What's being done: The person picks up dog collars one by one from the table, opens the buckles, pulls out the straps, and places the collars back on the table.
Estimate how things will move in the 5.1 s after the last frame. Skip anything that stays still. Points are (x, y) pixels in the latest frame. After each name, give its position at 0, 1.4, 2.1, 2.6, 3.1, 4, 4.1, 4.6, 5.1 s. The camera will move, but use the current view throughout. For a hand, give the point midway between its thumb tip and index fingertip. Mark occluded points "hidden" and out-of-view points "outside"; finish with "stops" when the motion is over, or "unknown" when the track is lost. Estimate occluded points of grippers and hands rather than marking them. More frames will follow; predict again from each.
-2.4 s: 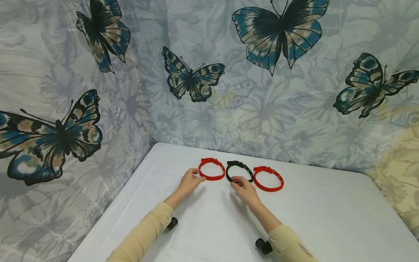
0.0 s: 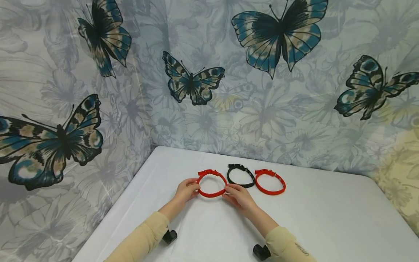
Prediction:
red dog collar: (211, 195) (236, 227) (238, 229) stops
left hand: (204, 183) (227, 213) (229, 219) (230, 220) (232, 218) stops
right hand: (232, 187) (257, 220) (258, 227) (259, 229) (259, 229) (259, 226) (259, 226) (259, 225) (258, 221)

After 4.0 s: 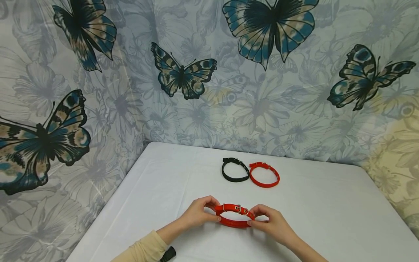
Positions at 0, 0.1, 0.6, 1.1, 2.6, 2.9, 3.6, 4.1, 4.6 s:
left hand: (226, 214) (226, 214) (228, 213) (228, 213) (236, 211) stops
right hand: (253, 219) (254, 220) (254, 219) (252, 215) (250, 214) (250, 215) (245, 212) (244, 211) (242, 210)

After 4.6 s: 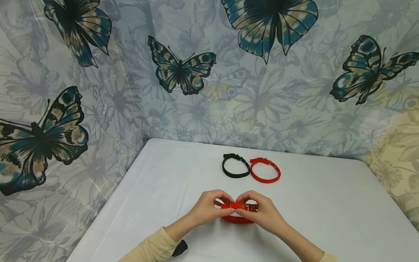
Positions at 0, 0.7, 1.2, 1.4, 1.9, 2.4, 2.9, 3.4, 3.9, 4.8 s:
red dog collar: (238, 220) (237, 219) (238, 220) (237, 220) (237, 220) (238, 219) (237, 220) (238, 220) (237, 220) (233, 235)
right hand: (243, 207) (244, 205) (242, 208) (241, 209) (243, 207) (244, 204) (241, 206) (242, 201) (249, 187) (246, 188)

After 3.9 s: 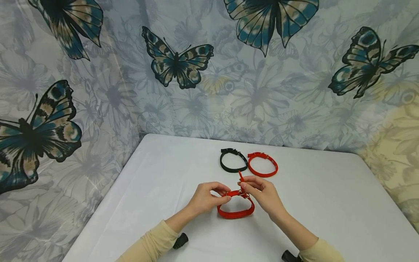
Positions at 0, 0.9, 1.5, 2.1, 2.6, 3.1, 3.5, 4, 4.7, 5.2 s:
red dog collar: (235, 215) (231, 230) (231, 232) (230, 232) (230, 230) (229, 231) (230, 232) (231, 233) stops
right hand: (247, 183) (245, 183) (244, 184) (244, 188) (245, 202) stops

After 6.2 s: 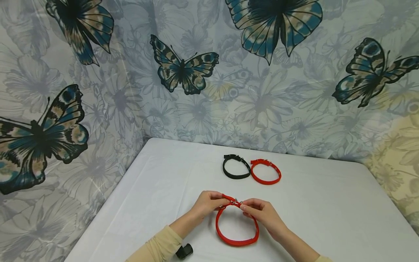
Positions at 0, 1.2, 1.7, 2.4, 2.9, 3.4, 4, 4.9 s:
red dog collar: (237, 243) (238, 244) (238, 243) (238, 244) (238, 246) (239, 248) (240, 248) (239, 234)
left hand: (235, 202) (234, 200) (232, 198) (234, 199) (234, 204) (233, 203) (232, 201) (216, 188)
right hand: (246, 205) (246, 203) (246, 203) (246, 202) (245, 202) (247, 205) (249, 206) (271, 197)

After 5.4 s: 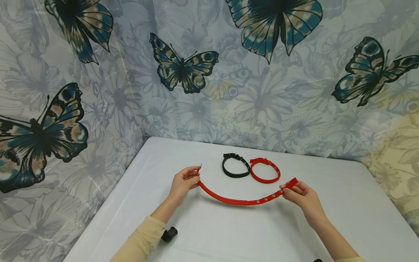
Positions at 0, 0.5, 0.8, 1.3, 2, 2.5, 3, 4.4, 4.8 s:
red dog collar: (241, 202) (246, 191) stops
left hand: (205, 174) (207, 175) (207, 176) (204, 180) (202, 184) (204, 186) (214, 182) (230, 162) (231, 165)
right hand: (291, 188) (297, 187) (299, 192) (299, 199) (299, 201) (298, 201) (289, 188) (258, 174) (257, 174)

